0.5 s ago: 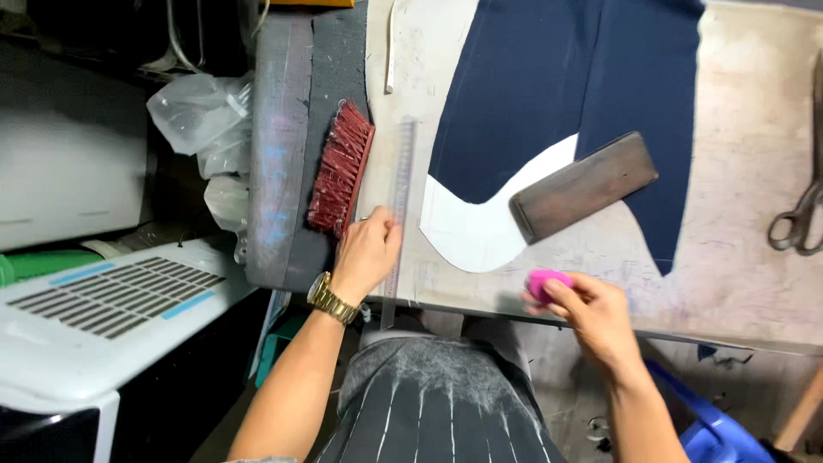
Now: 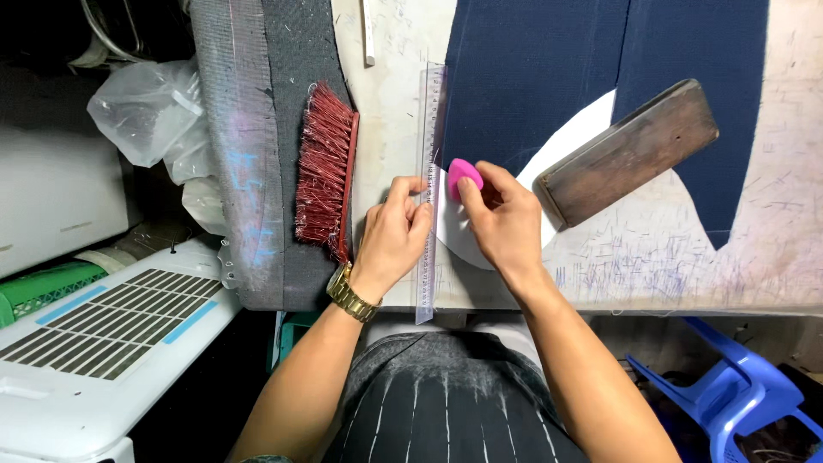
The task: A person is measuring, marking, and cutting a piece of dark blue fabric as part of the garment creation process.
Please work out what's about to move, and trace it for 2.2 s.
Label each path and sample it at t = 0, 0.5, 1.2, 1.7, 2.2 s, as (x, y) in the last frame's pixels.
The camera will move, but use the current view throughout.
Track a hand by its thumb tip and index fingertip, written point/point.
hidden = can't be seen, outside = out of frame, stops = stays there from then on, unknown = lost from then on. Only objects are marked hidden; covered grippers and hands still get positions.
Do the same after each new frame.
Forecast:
pink tailor's chalk: (463, 177) (455, 167) (451, 172) (450, 190) (449, 188)
left hand: (423, 209)/(422, 191) (424, 207)/(424, 191) (424, 204)/(421, 190) (425, 216)/(421, 203) (424, 227)/(420, 214)
right hand: (464, 182)/(471, 169) (456, 170)/(465, 153) (451, 177)/(457, 163) (450, 192)/(456, 180) (450, 191)/(453, 181)

